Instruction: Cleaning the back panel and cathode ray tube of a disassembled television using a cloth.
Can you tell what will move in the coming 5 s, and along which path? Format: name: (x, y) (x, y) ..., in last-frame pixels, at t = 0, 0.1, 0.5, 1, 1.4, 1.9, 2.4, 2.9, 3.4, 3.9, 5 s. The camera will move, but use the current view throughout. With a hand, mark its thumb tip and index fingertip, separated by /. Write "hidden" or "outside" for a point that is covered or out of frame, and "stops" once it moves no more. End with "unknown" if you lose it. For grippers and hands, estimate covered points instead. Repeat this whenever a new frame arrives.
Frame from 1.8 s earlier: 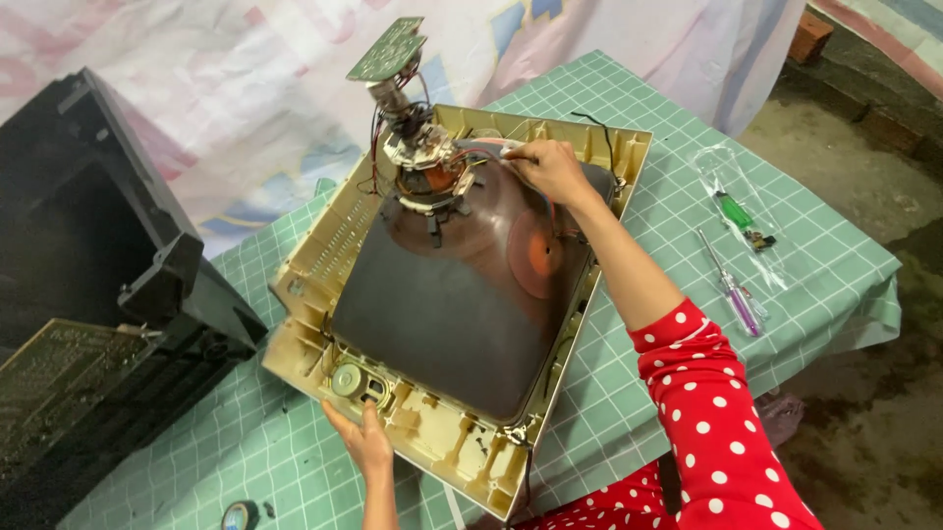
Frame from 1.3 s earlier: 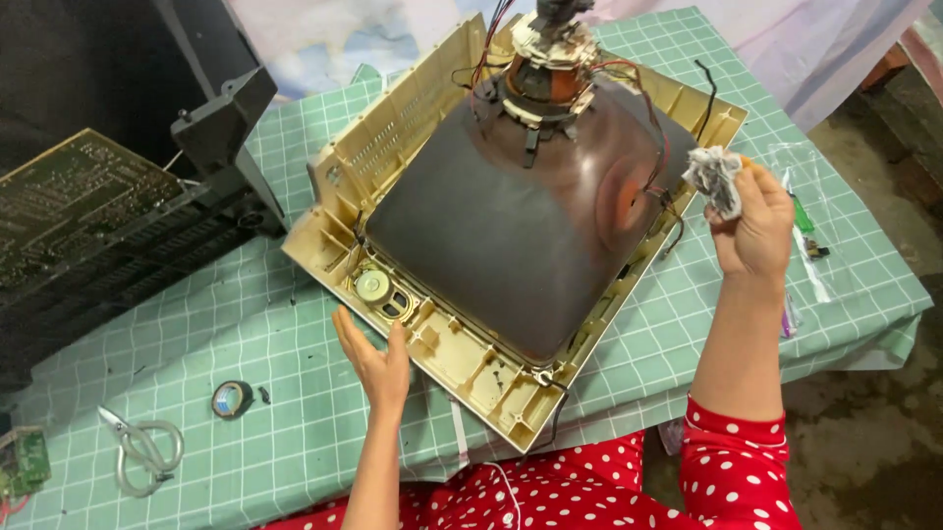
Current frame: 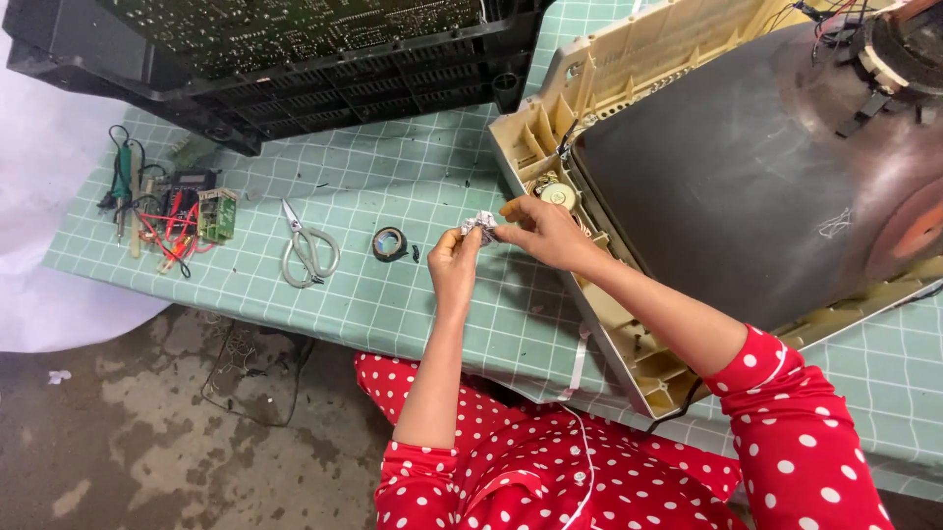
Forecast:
white cleaning cloth: (480, 227) (480, 227) (489, 227) (486, 237) (491, 254) (478, 248) (479, 252) (493, 232) (501, 241) (495, 248) (445, 238)
left hand: (476, 233)/(477, 234) (475, 235)/(476, 234) (473, 243)/(473, 244) (466, 235)/(453, 211) (484, 246)/(479, 216) (455, 234)/(449, 212) (464, 229)/(458, 209) (475, 225)/(481, 211) (497, 250)/(494, 246) (488, 257)/(490, 244) (440, 246)/(424, 208)
right hand: (498, 234)/(504, 215) (495, 236)/(501, 225) (514, 217)/(518, 219) (509, 227)/(509, 227) (508, 239)/(498, 223) (518, 242)/(515, 247) (505, 255)/(485, 225) (504, 212)/(508, 218) (514, 198)/(517, 202) (506, 213)/(509, 202) (454, 229)/(459, 228)

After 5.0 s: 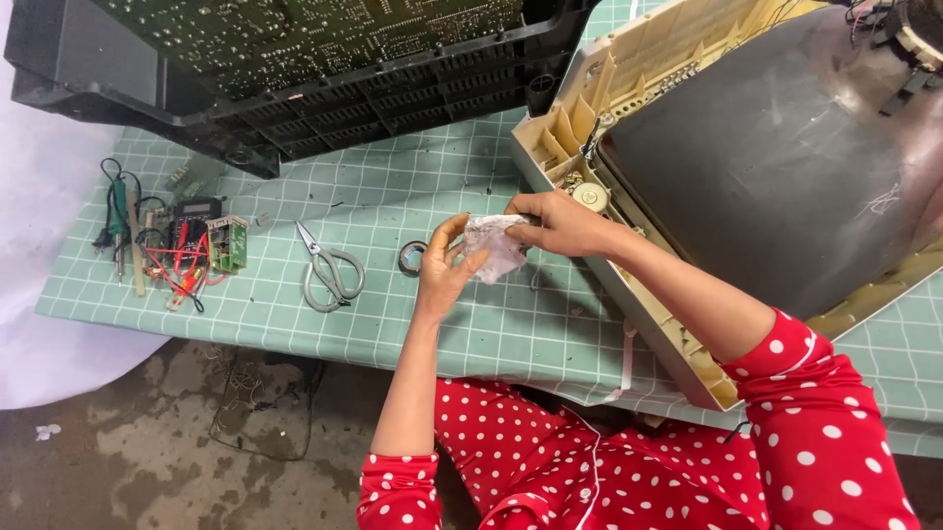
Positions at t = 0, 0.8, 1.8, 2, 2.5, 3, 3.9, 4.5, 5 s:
white cleaning cloth: (494, 244) (508, 254) (496, 278) (498, 272) (516, 269) (552, 266) (730, 87) (695, 143) (650, 113)
left hand: (489, 254)/(466, 215) (514, 277)/(502, 280) (487, 261)/(477, 249) (501, 271)/(484, 236) (514, 262)/(505, 241) (537, 264)/(528, 242) (667, 299)/(666, 285) (662, 296)/(661, 286) (657, 296)/(659, 285)
right hand: (506, 235)/(510, 233) (521, 214)/(510, 214) (525, 312)/(522, 320) (525, 295)/(516, 293) (524, 254)/(513, 243) (558, 262)/(539, 245) (711, 113)/(702, 104) (683, 176)/(675, 161) (636, 142)/(632, 134)

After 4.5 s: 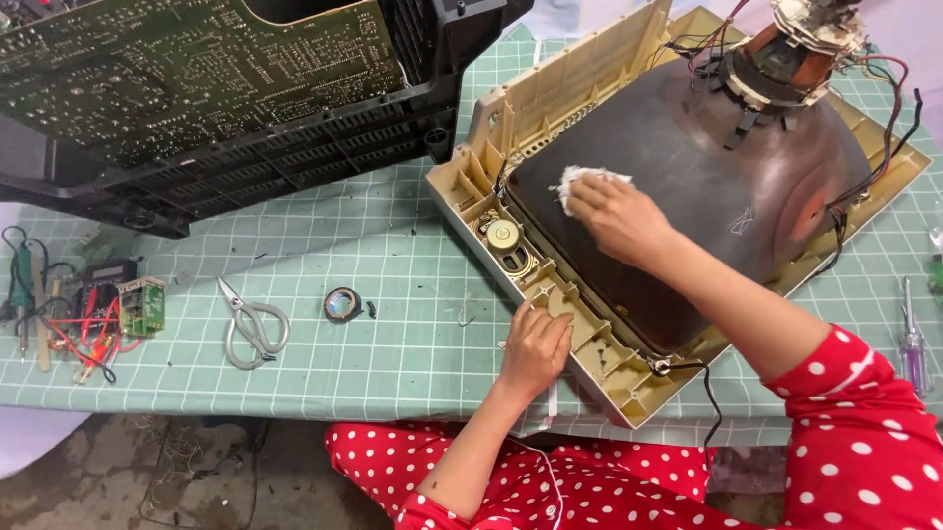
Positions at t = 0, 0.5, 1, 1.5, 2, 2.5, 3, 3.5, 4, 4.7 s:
white cleaning cloth: (584, 184) (545, 158) (590, 153) (549, 202) (553, 148) (677, 169) (683, 236) (687, 251) (756, 186) (745, 193)
left hand: (572, 327)/(571, 317) (568, 327)/(571, 316) (568, 325)/(572, 314) (563, 327)/(567, 315) (564, 326)/(567, 316) (559, 328)/(564, 317) (559, 328)/(564, 318) (553, 329)/(559, 318) stops
right hand: (577, 214)/(569, 201) (537, 185)/(533, 177) (584, 178)/(575, 169) (543, 227)/(539, 217) (539, 178)/(538, 160) (659, 202)/(651, 176) (671, 267)/(661, 243) (694, 295)/(669, 259) (729, 222)/(736, 191) (718, 228)/(724, 199)

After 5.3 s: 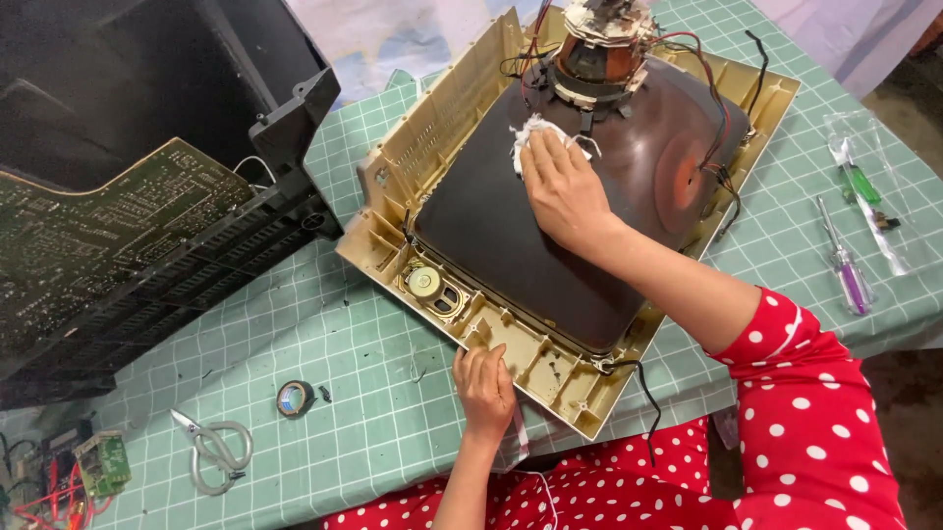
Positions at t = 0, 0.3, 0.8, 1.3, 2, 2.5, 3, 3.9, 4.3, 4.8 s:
white cleaning cloth: (538, 143) (523, 116) (514, 266) (506, 280) (437, 244) (434, 250) (486, 285) (510, 300) (556, 327) (651, 267)
right hand: (535, 173)/(525, 145) (524, 147)/(515, 125) (523, 294)/(505, 279) (520, 309)/(504, 296) (448, 266)/(439, 254) (451, 278)/(443, 265) (504, 316)/(491, 302) (527, 325)/(513, 312) (572, 352)/(565, 338) (653, 291)/(647, 284)

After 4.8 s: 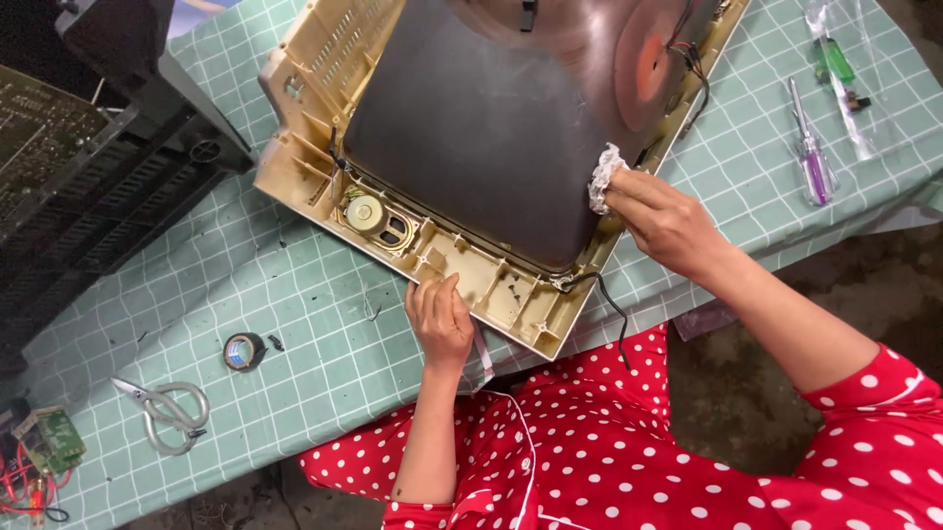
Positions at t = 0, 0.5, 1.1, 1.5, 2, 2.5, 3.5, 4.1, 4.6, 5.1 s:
white cleaning cloth: (606, 178) (623, 195) (747, 100) (710, 128) stops
left hand: (454, 292)/(456, 277) (452, 292)/(456, 278) (471, 306)/(410, 294) (486, 299)/(408, 292) (476, 309)/(406, 289) (427, 294)/(362, 263) (366, 274)/(337, 231) (358, 273)/(356, 255) (321, 245)/(316, 219) (290, 231)/(270, 210)
right hand: (611, 205)/(604, 197) (605, 217)/(613, 213) (770, 101)/(757, 79) (690, 61)/(709, 101) (708, 75)/(720, 96) (710, 114)/(729, 136) (846, 80)/(844, 82) (816, 74)/(820, 73) (808, 137)/(813, 138) (783, 186)/(793, 184)

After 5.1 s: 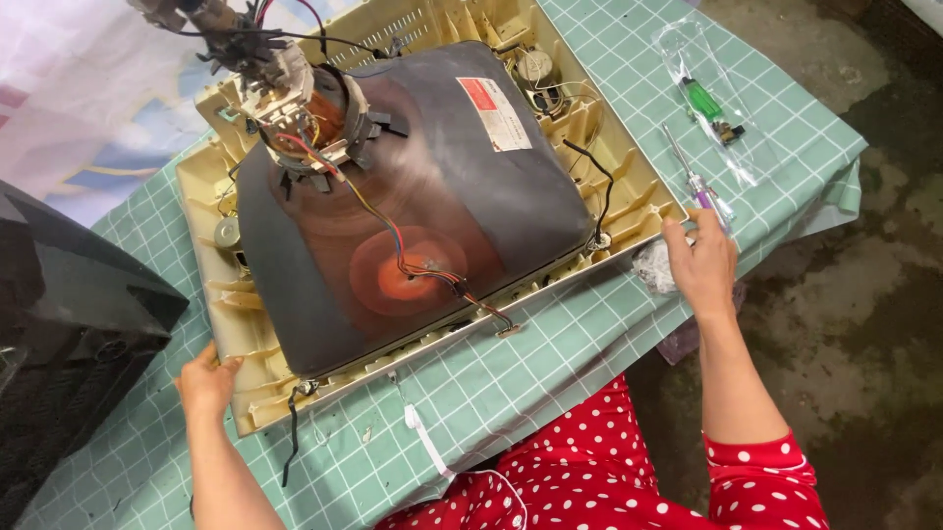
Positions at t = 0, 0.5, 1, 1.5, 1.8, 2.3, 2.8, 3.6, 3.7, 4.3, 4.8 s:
white cleaning cloth: (656, 265) (656, 265) (614, 254) (583, 213) (581, 208) (577, 230) (588, 211) (490, 263) (496, 265) (477, 272) (481, 271)
left hand: (240, 355)/(220, 339) (223, 357)/(203, 344) (268, 386)/(257, 373) (357, 364)/(350, 352) (356, 360)/(348, 347) (378, 351)/(362, 337) (377, 351)/(373, 346) stops
right hand: (670, 221)/(684, 214) (684, 249)/(691, 241) (632, 266)/(639, 217) (571, 251)/(577, 227) (577, 233)/(579, 206) (570, 248)/(573, 237) (588, 232)/(593, 220) (500, 277)/(500, 281) (507, 281)/(512, 281) (490, 294)/(488, 294) (490, 297)/(493, 294)

